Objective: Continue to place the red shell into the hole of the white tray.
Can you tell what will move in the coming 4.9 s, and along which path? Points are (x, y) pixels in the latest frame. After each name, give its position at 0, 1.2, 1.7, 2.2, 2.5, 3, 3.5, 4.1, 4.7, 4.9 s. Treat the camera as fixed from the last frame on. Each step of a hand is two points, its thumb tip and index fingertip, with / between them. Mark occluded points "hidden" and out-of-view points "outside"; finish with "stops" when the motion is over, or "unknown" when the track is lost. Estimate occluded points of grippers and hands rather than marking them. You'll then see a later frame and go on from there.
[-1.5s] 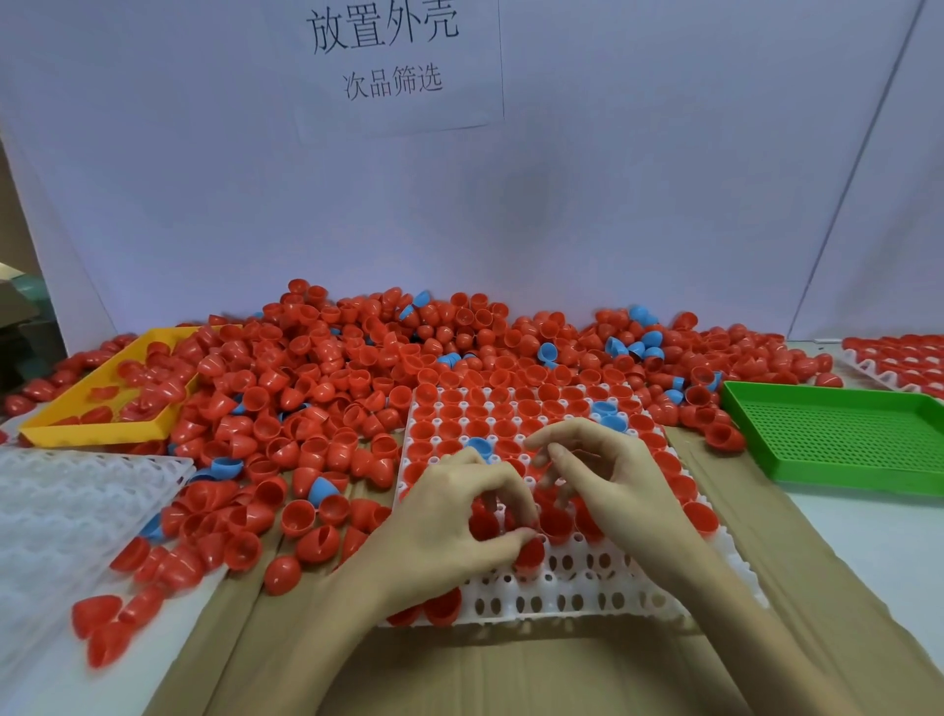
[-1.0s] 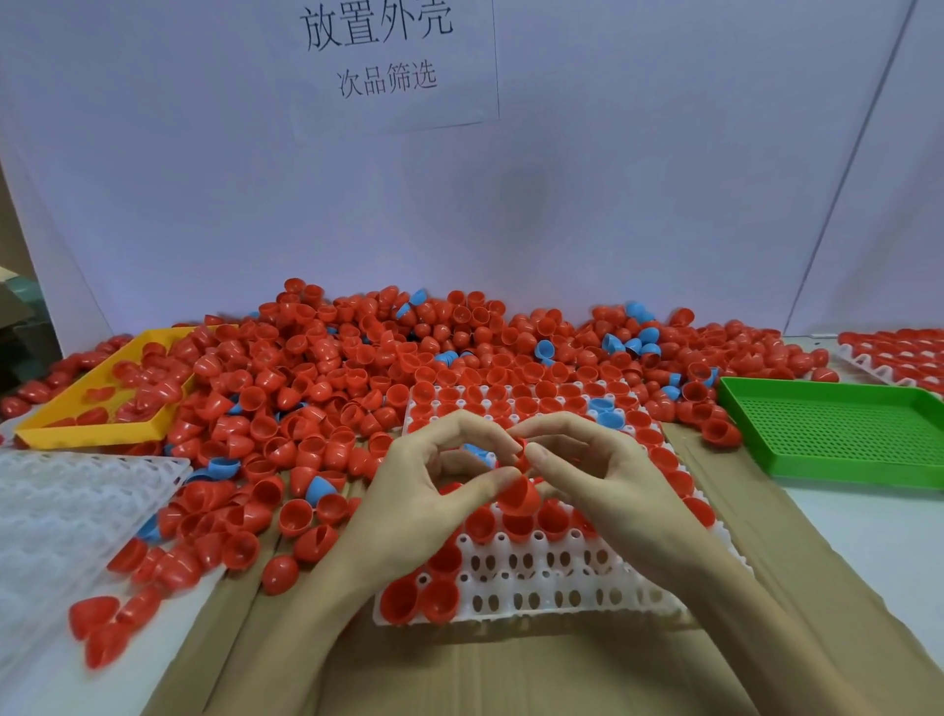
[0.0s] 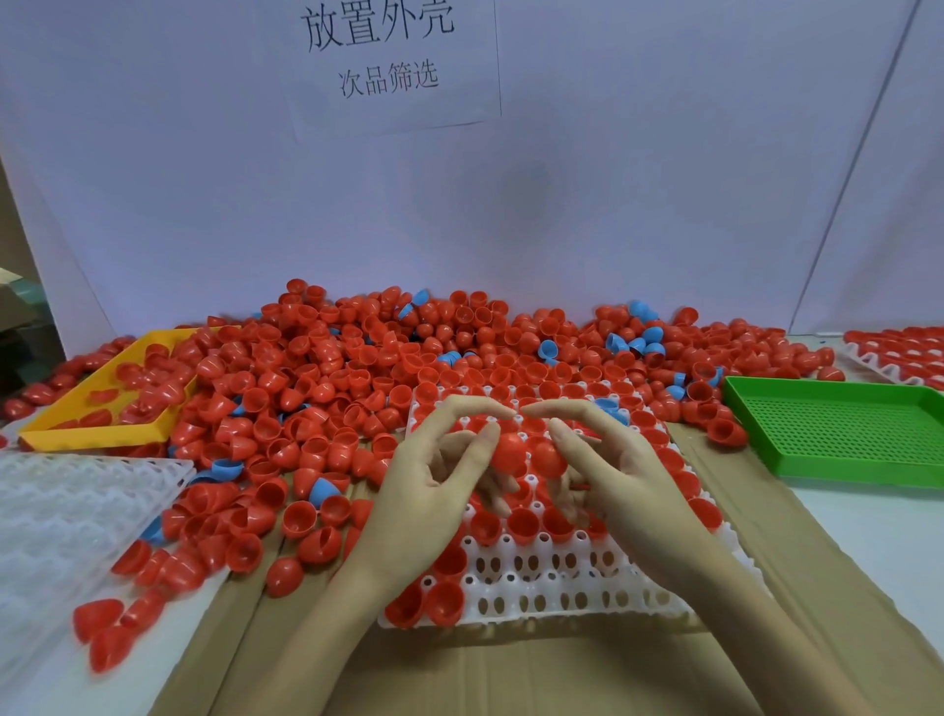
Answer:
red hinged plastic shell: (527, 456) (493, 496) (490, 570) (488, 587) (483, 578) stops
red hinged plastic shell: hidden hidden hidden hidden hidden hidden (389, 349) (528, 418) (547, 446) (554, 441)
red hinged plastic shell: hidden hidden hidden hidden hidden hidden hidden (498, 403) (477, 422) (374, 401)
left hand: (498, 428)/(513, 415) (494, 423)/(503, 444) (438, 406)/(471, 444) (445, 412)/(465, 444) (454, 444)/(435, 414) (449, 399)/(444, 412) (384, 354)/(391, 335) (525, 442)/(522, 407) (508, 441)/(497, 382) (404, 398)/(399, 365)
right hand: (553, 425)/(528, 411) (503, 498)/(490, 470) (496, 564)/(491, 559) (488, 575)/(486, 564) (494, 523)/(491, 536) (572, 420)/(553, 455) (568, 419)/(552, 456) (546, 437)/(544, 393) (552, 429)/(540, 421) (562, 423)/(549, 413)

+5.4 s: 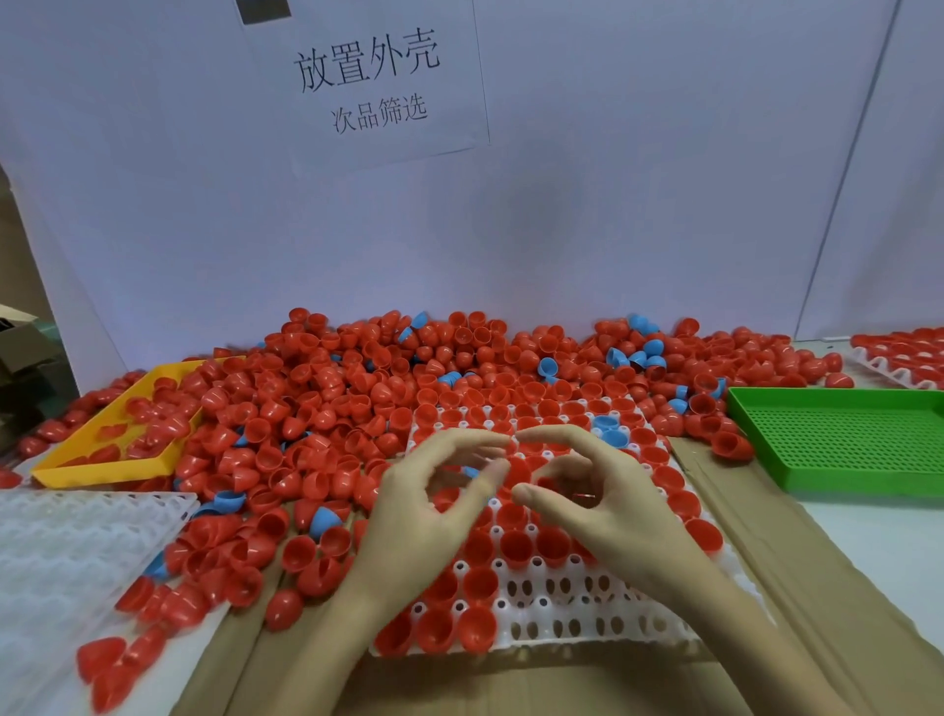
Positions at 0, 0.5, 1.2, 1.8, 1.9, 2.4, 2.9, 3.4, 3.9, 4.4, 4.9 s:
red hinged plastic shell: (518, 466) (514, 460) (520, 455) (515, 460) (516, 457) (504, 473) (518, 519) (523, 608) stops
red hinged plastic shell: hidden hidden hidden hidden hidden hidden hidden hidden hidden (326, 532) (494, 484)
left hand: (502, 463)/(508, 443) (516, 478)/(508, 431) (520, 477)/(513, 459) (510, 477)/(517, 466) (506, 467)/(514, 452) (491, 469)/(489, 440) (451, 459)/(475, 440) (465, 468)/(481, 466) (372, 445)/(377, 442) (335, 533)/(342, 522) (490, 495)/(496, 473)
right hand: (519, 490)/(517, 438) (525, 482)/(523, 441) (541, 451)/(525, 468) (527, 481)/(508, 437) (528, 480)/(512, 446) (535, 468)/(513, 437) (530, 512)/(517, 507) (522, 601)/(516, 586) (525, 502)/(533, 540) (542, 476)/(541, 524) (515, 497)/(500, 458)

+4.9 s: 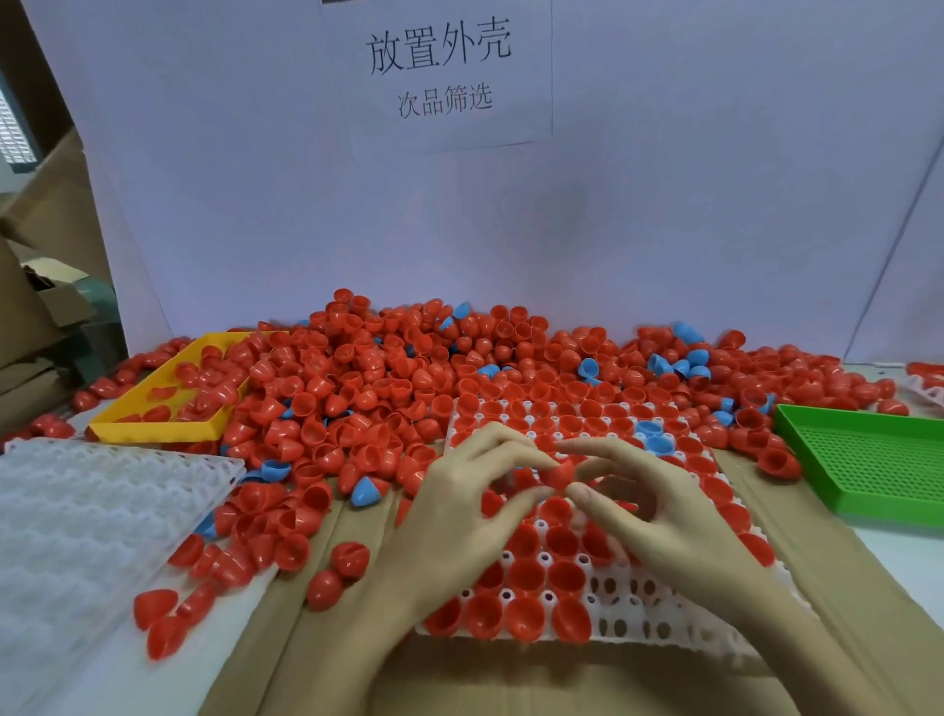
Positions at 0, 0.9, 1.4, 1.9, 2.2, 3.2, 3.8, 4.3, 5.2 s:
red hinged plastic shell: (550, 477) (577, 456) (572, 462) (556, 466) (552, 463) (563, 475) (550, 494) (616, 574) (614, 602)
left hand: (545, 487)/(554, 466) (564, 490)/(540, 415) (553, 492)/(545, 434) (536, 462)/(563, 440) (543, 470)/(543, 431) (582, 506)/(551, 466) (547, 475)/(551, 452) (469, 431)/(487, 458) (474, 443)/(486, 468)
right hand: (572, 492)/(556, 453) (575, 480)/(561, 428) (571, 488)/(558, 434) (579, 477)/(569, 443) (587, 471)/(567, 451) (584, 473)/(563, 445) (571, 503)/(553, 484) (630, 573)/(607, 566) (592, 469)/(585, 484)

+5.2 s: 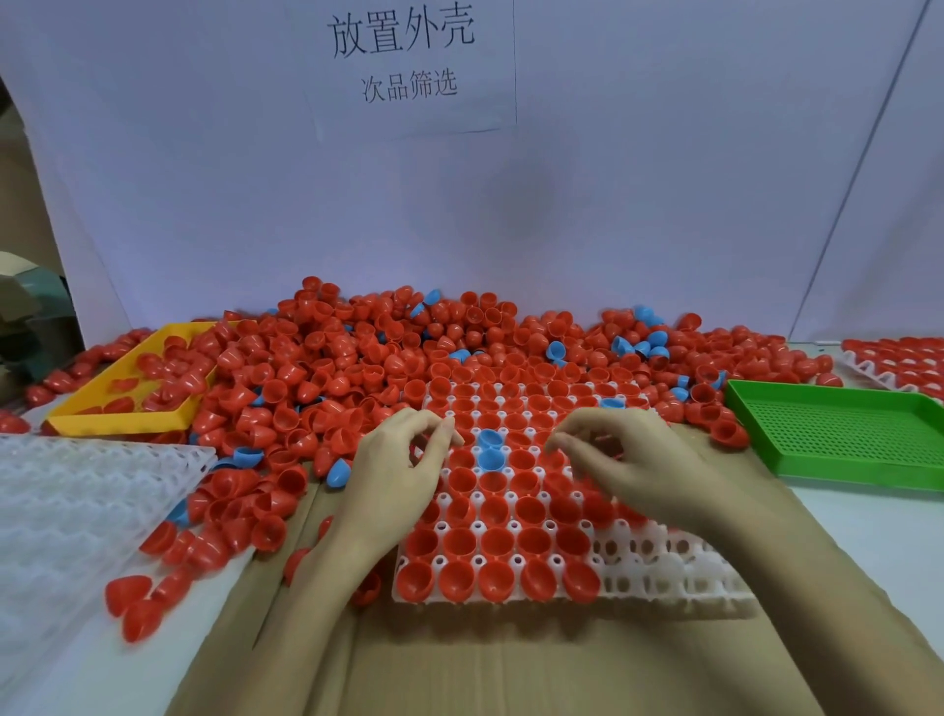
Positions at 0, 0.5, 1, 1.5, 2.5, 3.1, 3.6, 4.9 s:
red hinged plastic shell: hidden hidden (409, 386) (523, 418) (542, 417) (537, 423) (536, 440) (617, 562)
left hand: (446, 421)/(457, 444) (410, 409)/(427, 403) (419, 391)/(415, 373) (522, 447)/(524, 396) (530, 435)/(508, 378) (524, 437)/(515, 421) (525, 444)/(516, 392) (428, 406)/(442, 399)
right hand: (557, 441)/(551, 455) (600, 402)/(583, 409) (603, 406)/(587, 414) (556, 431)/(545, 388) (569, 434)/(544, 406) (562, 434)/(542, 413) (550, 458)/(535, 434) (610, 554)/(607, 550)

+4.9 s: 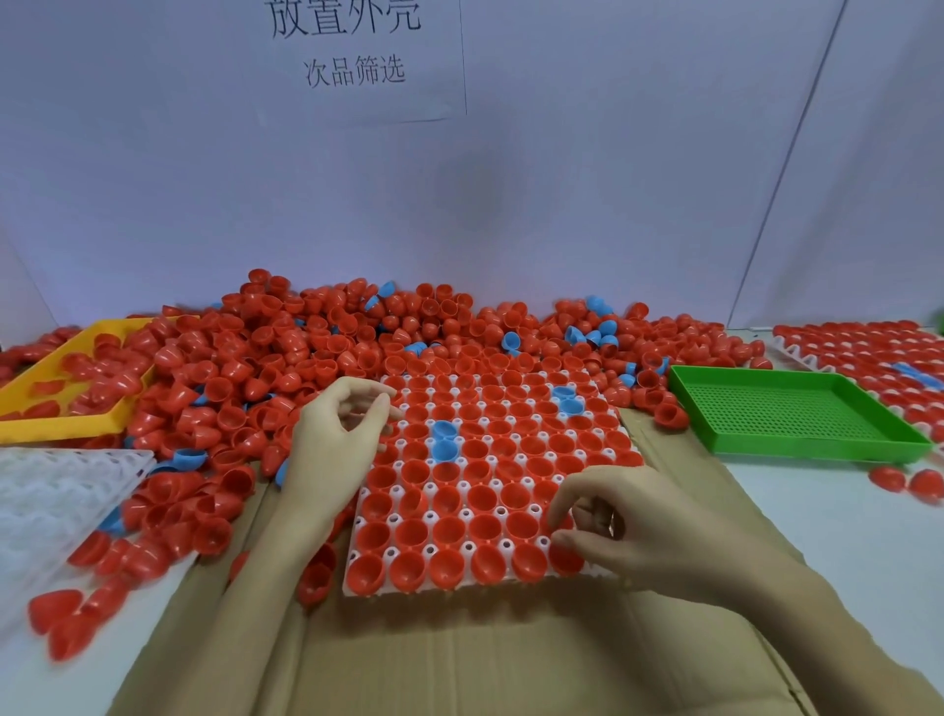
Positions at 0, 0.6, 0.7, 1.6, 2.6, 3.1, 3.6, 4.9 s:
red hinged plastic shell: hidden hidden hidden (477, 346) (480, 421) (503, 412) (449, 418) (488, 417)
left hand: (378, 399)/(392, 391) (384, 402)/(396, 397) (387, 403)/(398, 400) (464, 351)/(488, 340) (482, 437)/(491, 426) (448, 432)/(460, 404) (455, 420)/(450, 389) (481, 434)/(467, 399)
right hand: (557, 535)/(554, 531) (531, 389)/(530, 422) (543, 379)/(538, 414) (574, 364)/(554, 395) (482, 451)/(478, 412) (521, 405)/(505, 390) (515, 403)/(493, 402) (504, 420)/(494, 402)

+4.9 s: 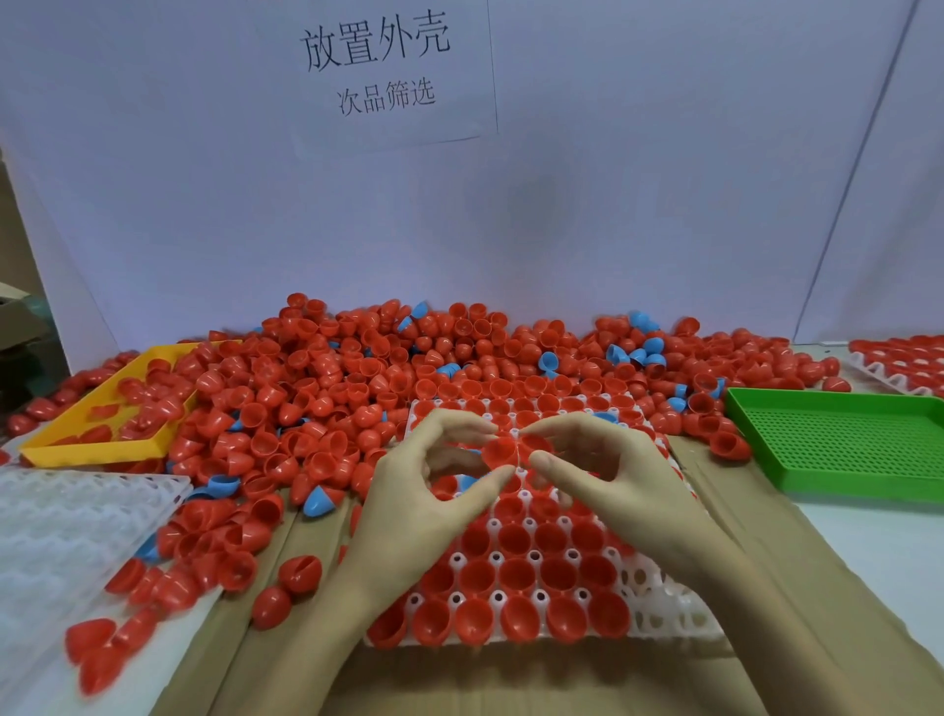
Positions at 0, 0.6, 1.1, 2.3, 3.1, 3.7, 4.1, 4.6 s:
red hinged plastic shell: (518, 453) (523, 455) (510, 467) (610, 466) (650, 598) (646, 591) stops
left hand: (511, 472)/(495, 433) (522, 473)/(510, 424) (480, 426)/(494, 483) (424, 412)/(453, 439) (435, 420)/(460, 454) (437, 420)/(455, 449) (434, 419)/(450, 454) (478, 462)/(480, 445)
right hand: (536, 456)/(525, 435) (553, 420)/(533, 492) (527, 464)/(511, 457) (605, 466)/(597, 453) (638, 588)/(632, 587) (580, 355)/(577, 355) (537, 368)/(550, 351) (545, 350)/(549, 339)

